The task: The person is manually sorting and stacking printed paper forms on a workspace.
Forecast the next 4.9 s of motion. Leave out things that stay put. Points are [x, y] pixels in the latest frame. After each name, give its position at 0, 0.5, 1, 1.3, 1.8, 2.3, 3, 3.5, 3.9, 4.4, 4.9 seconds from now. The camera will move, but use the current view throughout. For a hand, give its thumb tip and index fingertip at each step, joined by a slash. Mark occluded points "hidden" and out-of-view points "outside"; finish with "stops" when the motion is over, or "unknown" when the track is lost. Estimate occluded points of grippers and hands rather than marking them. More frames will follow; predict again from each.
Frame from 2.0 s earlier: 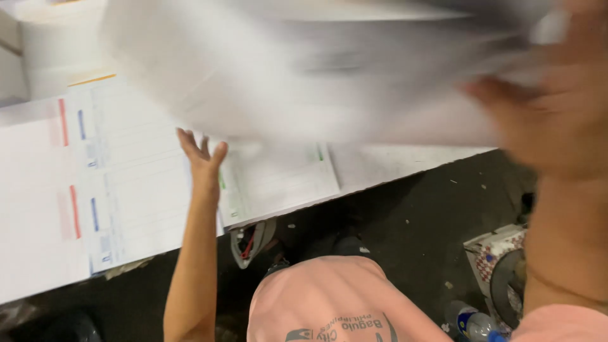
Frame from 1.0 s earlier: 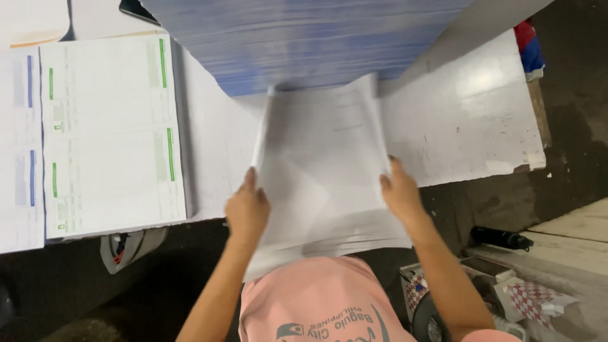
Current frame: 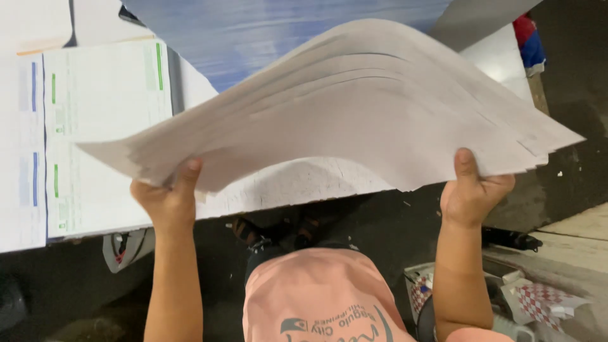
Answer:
thick stack of collated forms with orange-printed top sheet: [333, 114] [311, 173] [312, 173] [315, 155] [318, 127] [314, 123] [292, 152] [309, 170] [316, 122] [320, 131] [316, 140]
left hand: [199, 164]/[187, 157] [230, 170]/[204, 164] [268, 191]/[255, 163] [228, 178]/[228, 178] [209, 137]/[170, 111] [197, 122]/[177, 99] [227, 163]/[219, 157] [250, 171]/[241, 151] [206, 183]/[205, 177] [203, 167]/[197, 152] [210, 162]/[213, 158]
right hand: [452, 155]/[471, 138] [392, 158]/[394, 147] [359, 171]/[364, 151] [396, 155]/[391, 154] [427, 134]/[477, 100] [427, 113]/[468, 70] [401, 162]/[387, 148] [363, 160]/[372, 139] [432, 169]/[425, 154] [446, 158]/[450, 143] [415, 160]/[428, 146]

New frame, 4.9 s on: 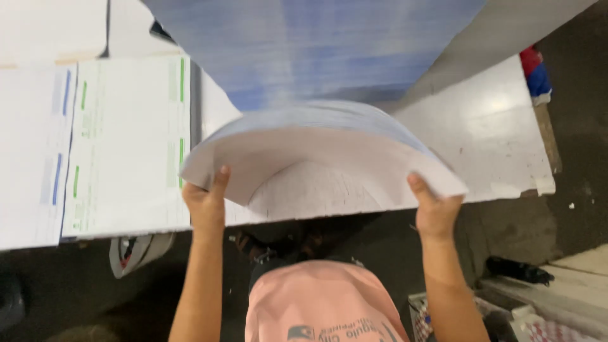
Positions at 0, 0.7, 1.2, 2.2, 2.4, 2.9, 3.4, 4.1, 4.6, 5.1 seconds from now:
thick stack of collated forms with orange-printed top sheet: [321, 144] [316, 140] [154, 158] [89, 129] [131, 149] [106, 132] outside outside [93, 145] [130, 172]
left hand: [216, 160]/[219, 156] [233, 165]/[237, 167] [5, 138]/outside [17, 108]/[9, 95] [49, 105]/[35, 100] [39, 104]/[35, 88] outside outside [65, 173]/[33, 148] [40, 167]/[34, 161]
right hand: [418, 170]/[431, 157] [395, 183]/[406, 167] [260, 188]/[261, 175] [160, 112]/[174, 98] [164, 64]/[176, 57] [130, 79]/[124, 64] outside [43, 45]/[33, 34] [163, 138]/[164, 131] [205, 144]/[205, 132]

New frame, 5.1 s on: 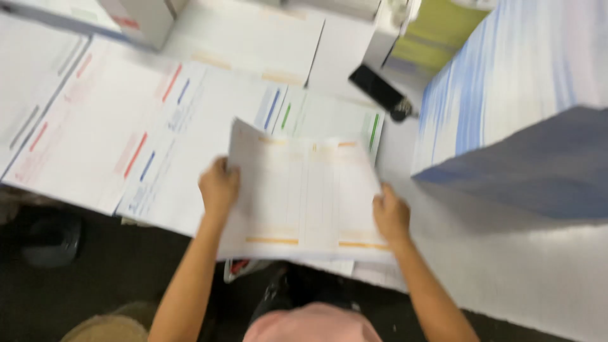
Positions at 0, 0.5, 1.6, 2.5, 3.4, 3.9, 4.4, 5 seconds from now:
thick stack of collated forms with orange-printed top sheet: [306, 195] [244, 120] [207, 68] [264, 36] [258, 21] [309, 101] [424, 284] [456, 314]
left hand: [239, 166]/[233, 158] [118, 121]/[122, 118] [93, 39]/[92, 30] [151, 59]/[146, 47] [156, 60]/[152, 50] [153, 56]/[146, 40] [269, 180]/[279, 178] [399, 250]/[396, 245]
right hand: [376, 192]/[377, 180] [357, 157]/[357, 147] [295, 106]/[308, 100] [324, 32]/[330, 42] [311, 7]/[318, 5] unknown

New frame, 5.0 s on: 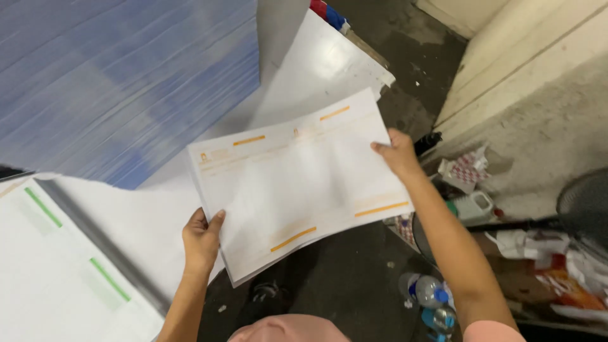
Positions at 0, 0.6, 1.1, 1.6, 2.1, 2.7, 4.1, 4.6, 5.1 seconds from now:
thick stack of collated forms with orange-printed top sheet: [302, 185] [293, 130] [312, 108] [305, 37] [284, 64] [316, 91] [305, 43] [340, 1] [350, 58]
left hand: [222, 213]/[222, 210] [232, 154]/[213, 152] [256, 139]/[243, 144] [268, 105]/[248, 111] [260, 117]/[253, 125] [275, 132]/[255, 124] [270, 124]/[255, 125] [284, 14]/outside [297, 68]/[306, 80]
right hand: [372, 144]/[373, 136] [338, 87]/[333, 67] [330, 58]/[324, 55] outside outside [340, 45]/[323, 46] outside [382, 20]/[378, 9] [398, 68]/[394, 76]

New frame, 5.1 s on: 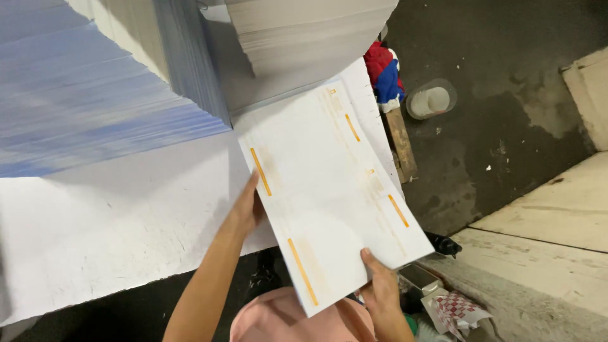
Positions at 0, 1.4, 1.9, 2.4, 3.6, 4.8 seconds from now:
thick stack of collated forms with orange-printed top sheet: [331, 195] [340, 132] [321, 183] [213, 157] [249, 184] [236, 186]
left hand: [259, 169]/[274, 177] [226, 131]/[237, 122] [209, 163]/[215, 156] [204, 239]/[204, 228] [159, 193]/[145, 192] [113, 229]/[106, 217]
right hand: [364, 249]/[363, 244] [438, 151]/[437, 124] [433, 206]/[457, 162] [188, 95]/[165, 21] [321, 144]/[324, 138] [356, 148]/[356, 136]

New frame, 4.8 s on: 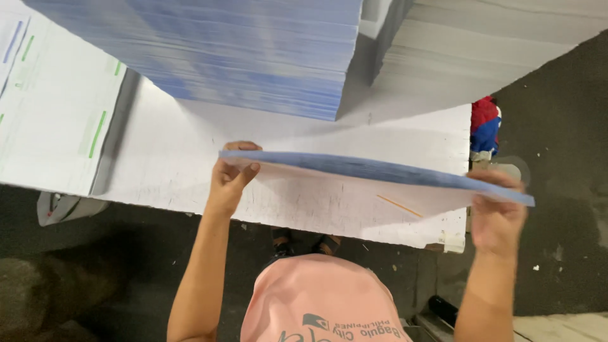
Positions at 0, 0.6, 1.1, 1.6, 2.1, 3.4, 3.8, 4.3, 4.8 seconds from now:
thick stack of collated forms with orange-printed top sheet: [366, 181] [333, 182] [292, 180] [290, 176] [292, 177] [297, 186] stops
left hand: [258, 167]/[255, 155] [239, 161]/[232, 150] [227, 154]/[214, 151] [353, 158]/[354, 134] [271, 164]/[263, 142] [341, 249]/[337, 242] [342, 247]/[338, 243] [341, 252]/[341, 247] [337, 252]/[340, 249]
right hand: [481, 199]/[488, 189] [427, 189]/[432, 182] [361, 178]/[363, 176] [365, 172]/[365, 174] [365, 176]/[366, 175] [405, 239]/[376, 235] stops

